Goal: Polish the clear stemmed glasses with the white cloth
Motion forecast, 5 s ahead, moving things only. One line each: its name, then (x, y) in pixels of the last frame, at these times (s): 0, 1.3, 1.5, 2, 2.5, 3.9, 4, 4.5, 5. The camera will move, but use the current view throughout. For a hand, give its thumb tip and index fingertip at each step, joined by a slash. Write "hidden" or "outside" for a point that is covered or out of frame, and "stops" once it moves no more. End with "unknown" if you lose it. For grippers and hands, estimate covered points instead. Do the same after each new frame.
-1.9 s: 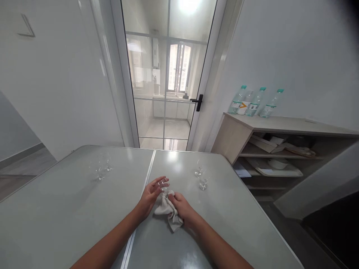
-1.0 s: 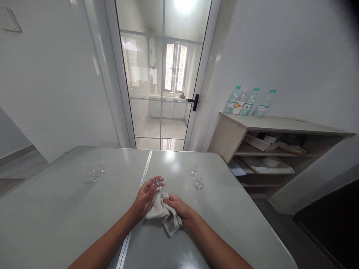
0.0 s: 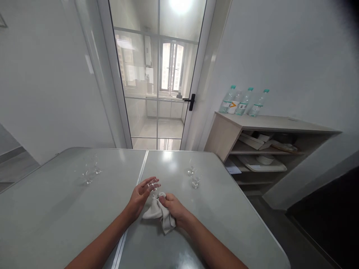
white cloth: (160, 213) (167, 203) (167, 205) (166, 200) (165, 205) hidden hidden hidden hidden
clear stemmed glass: (154, 188) (156, 191) (156, 192) (158, 194) (157, 192) (181, 168) stops
left hand: (150, 189)/(154, 178) (158, 200)/(155, 182) (158, 201)/(154, 183) (159, 203)/(156, 186) (157, 200)/(154, 183) (157, 188)/(151, 175) (157, 189)/(152, 175) (156, 187)/(152, 176) (127, 175)/(121, 172)
right hand: (158, 195)/(158, 203) (166, 189)/(167, 193) (164, 190)/(162, 195) (167, 189)/(162, 187) (165, 192)/(161, 192) (182, 194)/(179, 178) (182, 192)/(180, 177) (182, 189)/(181, 173) (167, 195)/(161, 186)

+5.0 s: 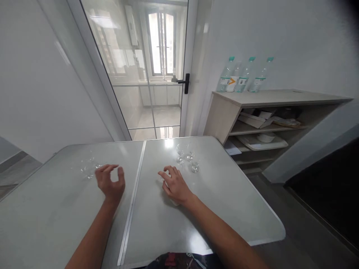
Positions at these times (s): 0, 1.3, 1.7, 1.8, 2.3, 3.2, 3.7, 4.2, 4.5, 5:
white cloth: hidden (165, 194) (165, 190) (165, 189) (169, 176) (162, 178) (161, 182) (162, 182) (163, 186) (163, 181)
clear stemmed glass: (87, 170) (77, 176) (120, 170) (130, 171) (138, 176) (156, 183) (158, 185) (160, 184) (159, 193) (159, 186)
left hand: (122, 169)/(116, 167) (90, 171)/(69, 170) (121, 168)/(118, 162) (124, 168)/(128, 162) (132, 171)/(142, 166) (156, 191)/(157, 175) (161, 188)/(163, 183) (162, 191)/(162, 179) (161, 183)/(161, 195) (162, 187)/(162, 188)
right hand: (165, 183)/(158, 175) (168, 178)/(167, 174) (170, 176)/(170, 176) (171, 173)/(172, 174) (179, 166)/(179, 166) (163, 181)/(161, 179) (165, 181)/(159, 173) (165, 175)/(161, 171) (166, 179)/(159, 177) (165, 176)/(158, 174)

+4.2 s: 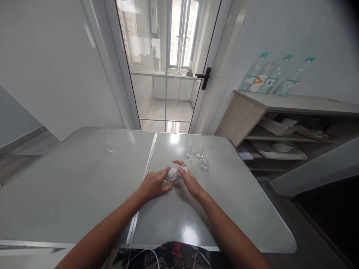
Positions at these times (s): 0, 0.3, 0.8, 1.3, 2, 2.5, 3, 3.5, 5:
white cloth: (175, 174) (176, 178) (176, 173) (175, 173) (175, 174) (175, 186) (173, 176) (174, 173) (180, 180)
clear stemmed glass: (171, 176) (169, 183) (170, 177) (170, 175) (170, 176) (167, 190) (167, 177) (168, 176) (172, 184)
left hand: (172, 182)/(173, 171) (173, 174)/(172, 186) (174, 179)/(173, 180) (171, 181)/(171, 170) (171, 182)/(172, 170) (172, 178)/(167, 191) (171, 182)/(172, 175) (171, 181)/(171, 173) (175, 177)/(173, 187)
right hand: (179, 168)/(174, 163) (181, 171)/(172, 168) (180, 168)/(172, 166) (182, 166)/(174, 164) (179, 169)/(171, 168) (178, 180)/(167, 176) (176, 172)/(168, 166) (178, 168)/(171, 165) (181, 175)/(175, 176)

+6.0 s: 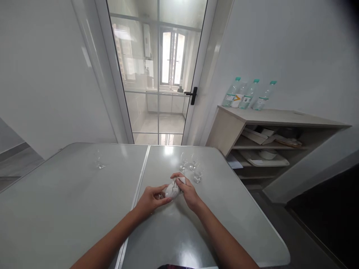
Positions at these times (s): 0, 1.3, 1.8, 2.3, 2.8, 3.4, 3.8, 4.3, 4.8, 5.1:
white cloth: (174, 188) (172, 188) (170, 185) (175, 195) (171, 181) (180, 181) (174, 183) (169, 179) (161, 187) (172, 192)
clear stemmed glass: (168, 192) (157, 182) (161, 191) (173, 201) (160, 180) (167, 185) (172, 198) (158, 183) (160, 191) (170, 196)
left hand: (170, 199)/(170, 189) (153, 180)/(156, 174) (160, 194)/(162, 182) (167, 205)/(167, 202) (159, 182)/(154, 186) (165, 190)/(158, 191) (170, 200)/(161, 200) (155, 180)/(154, 187) (161, 196)/(162, 193) (167, 201)/(162, 203)
right hand: (177, 178)/(173, 180) (184, 173)/(181, 178) (166, 198)/(159, 190) (171, 186)/(169, 192) (175, 182)/(169, 178) (184, 178)/(179, 170) (186, 170)/(181, 173) (167, 192)/(161, 192) (166, 198)/(157, 186) (172, 185)/(169, 190)

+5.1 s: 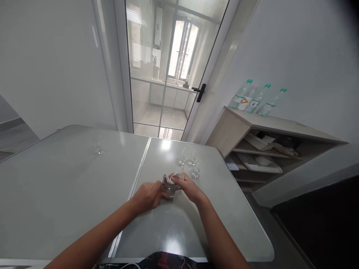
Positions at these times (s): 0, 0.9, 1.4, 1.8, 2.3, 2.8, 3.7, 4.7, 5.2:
white cloth: (171, 185) (165, 178) (161, 188) (157, 200) (159, 199) (158, 184) (163, 188) (159, 200) (164, 191)
clear stemmed glass: (168, 188) (160, 172) (161, 173) (158, 175) (157, 176) (156, 176) (156, 182) (155, 183) (155, 180)
left hand: (165, 193)/(160, 194) (155, 172)/(155, 177) (156, 174)/(160, 171) (154, 171)/(159, 168) (154, 171)/(158, 171) (154, 173)/(155, 168) (152, 174)/(153, 167) (156, 193)/(155, 174) (155, 186)/(152, 169)
right hand: (172, 178)/(168, 183) (174, 174)/(159, 173) (158, 184)/(157, 177) (160, 187)/(156, 188) (156, 187)/(154, 188) (155, 189)/(156, 187) (171, 174)/(168, 178) (160, 185)/(160, 182) (164, 184)/(162, 181)

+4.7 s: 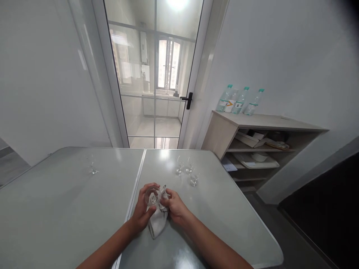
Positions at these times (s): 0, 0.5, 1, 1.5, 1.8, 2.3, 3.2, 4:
white cloth: (159, 215) (163, 204) (152, 214) (155, 210) (169, 197) (174, 193) (178, 189) (180, 191)
clear stemmed glass: (153, 197) (152, 194) (150, 193) (158, 185) (178, 176) (182, 176) (187, 174) (186, 176)
left hand: (154, 207)/(152, 187) (152, 200)/(149, 183) (154, 189)/(148, 178) (154, 187)/(147, 174) (149, 184)/(148, 179) (150, 185)/(150, 182) (150, 184)/(150, 183) (141, 181)/(142, 180)
right hand: (159, 199)/(159, 195) (163, 197)/(160, 193) (156, 223)/(150, 207) (160, 214)/(158, 194) (174, 204)/(175, 186) (178, 200)/(182, 186) (184, 196)/(185, 187) (184, 193)/(184, 190)

